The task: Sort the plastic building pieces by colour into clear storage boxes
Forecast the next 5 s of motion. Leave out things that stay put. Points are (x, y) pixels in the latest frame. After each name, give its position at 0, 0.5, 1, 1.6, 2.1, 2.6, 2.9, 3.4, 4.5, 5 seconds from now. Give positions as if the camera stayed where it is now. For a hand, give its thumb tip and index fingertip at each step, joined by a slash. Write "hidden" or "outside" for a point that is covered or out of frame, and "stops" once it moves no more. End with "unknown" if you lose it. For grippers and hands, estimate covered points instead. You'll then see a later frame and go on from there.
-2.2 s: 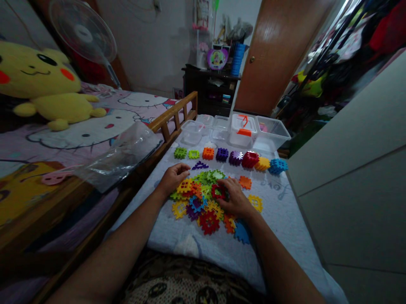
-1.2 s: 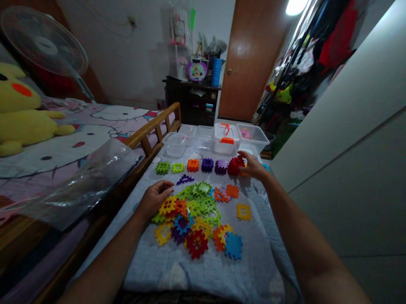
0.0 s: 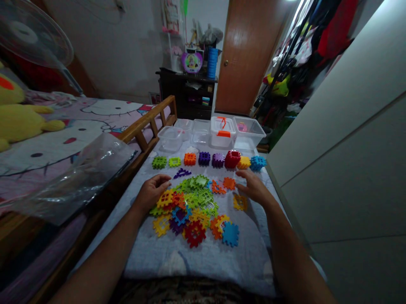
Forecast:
orange solid square piece: (229, 183) (229, 182) (228, 181) (213, 187) (205, 174) (198, 161) (192, 156) stops
left hand: (172, 183)/(170, 181) (172, 183)/(170, 181) (172, 182)/(170, 179) (185, 187)/(186, 177) (218, 193)/(213, 185) (198, 171)/(200, 159) (189, 163)/(191, 152) (191, 165)/(193, 155) (171, 165)/(176, 153) (172, 167)/(178, 161)

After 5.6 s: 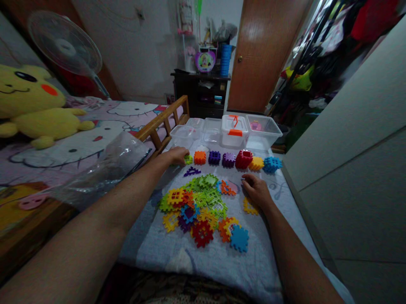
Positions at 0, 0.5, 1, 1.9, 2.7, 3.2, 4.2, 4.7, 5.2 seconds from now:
green square piece: hidden hidden hidden hidden hidden (207, 173) (214, 181) (216, 186) (216, 186)
left hand: (183, 166)/(188, 158) (183, 165)/(189, 159) (188, 161)/(195, 146) (210, 177)/(212, 178) (200, 183)/(212, 174) (204, 171)/(211, 172) (209, 187)/(218, 176) (209, 194)/(220, 184) (210, 194)/(219, 185)

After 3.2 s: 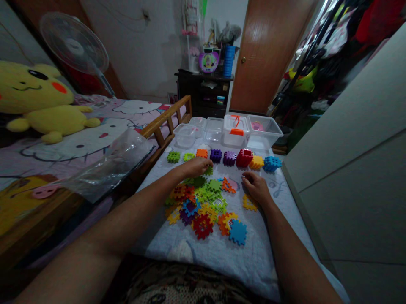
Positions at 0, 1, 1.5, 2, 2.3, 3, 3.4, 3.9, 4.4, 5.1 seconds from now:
green square piece: (208, 170) (215, 178) (217, 183) (217, 183) (216, 183) (190, 162) (175, 153) stops
left hand: (206, 168)/(212, 169) (210, 184)/(219, 174) (210, 190)/(221, 181) (210, 190)/(219, 182) (210, 191)/(220, 182) (186, 170)/(191, 161) (170, 159)/(176, 151) (171, 161)/(178, 153) (172, 161)/(178, 152) (172, 163)/(179, 156)

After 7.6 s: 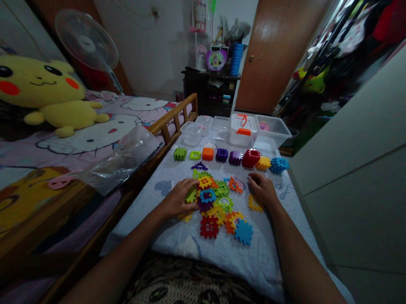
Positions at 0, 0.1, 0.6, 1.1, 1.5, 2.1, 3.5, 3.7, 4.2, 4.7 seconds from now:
yellow four-pane window piece: (205, 182) (207, 179) (212, 178) (213, 180) (213, 180) (220, 183) (236, 180) stops
lime solid square piece: (191, 196) (193, 194) (192, 202) (186, 208) (186, 208) (186, 208) hidden hidden (198, 191) (220, 191)
blue ring piece: (207, 195) (209, 193) (214, 194) (214, 196) (214, 196) (219, 200) stops
purple triangle piece: (199, 166) (199, 166) (199, 166) (204, 168) (211, 170) stops
left hand: (198, 206)/(202, 184) (200, 203)/(203, 185) (203, 186)/(206, 181) (204, 176)/(206, 172) (203, 175)/(207, 171) (200, 178)/(202, 173) (192, 200)/(193, 193) (192, 199)/(196, 192) (200, 186)/(200, 183) (218, 183)/(222, 183)
right hand: (250, 180)/(248, 177) (250, 179)/(248, 177) (247, 181)/(245, 179) (240, 185)/(238, 184) (232, 187)/(228, 181) (225, 192)/(221, 189) (241, 187)/(239, 178) (241, 187)/(238, 177) (242, 186)/(239, 176) (220, 201)/(219, 181)

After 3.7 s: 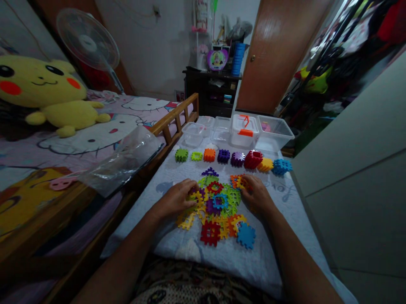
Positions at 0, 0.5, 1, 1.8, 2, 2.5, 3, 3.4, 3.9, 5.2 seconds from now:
yellow four-pane window piece: (239, 182) (239, 181) (241, 181) (243, 182) (242, 182) (242, 182) (243, 183) (249, 181) (262, 185) (269, 159)
lime solid square piece: hidden (200, 194) (222, 193) (194, 179) stops
left hand: (194, 201)/(197, 194) (202, 188)/(202, 185) (220, 185)/(224, 185) (196, 179)/(200, 177) (196, 176)/(197, 174) (192, 174)/(193, 173) stops
right hand: (243, 189)/(240, 178) (244, 188)/(241, 177) (222, 203)/(220, 183) (241, 187)/(243, 175) (240, 187)/(242, 177) (241, 188)/(242, 177) (241, 188)/(243, 177) (246, 187)/(248, 178) (257, 188)/(260, 179) (266, 166)/(264, 157)

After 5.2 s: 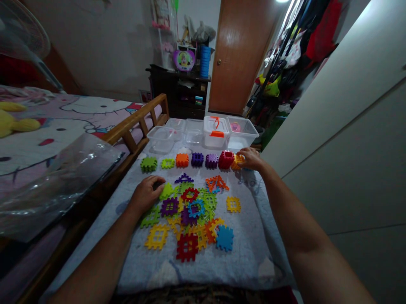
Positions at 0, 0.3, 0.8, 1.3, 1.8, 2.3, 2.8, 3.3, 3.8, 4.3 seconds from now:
blue ring piece: (196, 208) (196, 208) (196, 208) (196, 208) (201, 207) (203, 207) (203, 207) (203, 207) (208, 210) (207, 213)
lime lattice piece: hidden hidden hidden (218, 200) (216, 204) (228, 189) hidden hidden hidden (232, 190)
right hand: (239, 165)/(236, 157) (241, 164)/(240, 152) (235, 202)/(234, 200) (215, 206)/(212, 197) (217, 210)/(206, 195) (227, 190)/(224, 182) (216, 191)/(210, 187) (208, 190)/(205, 189) (210, 190)/(208, 191) (209, 192)/(207, 193)

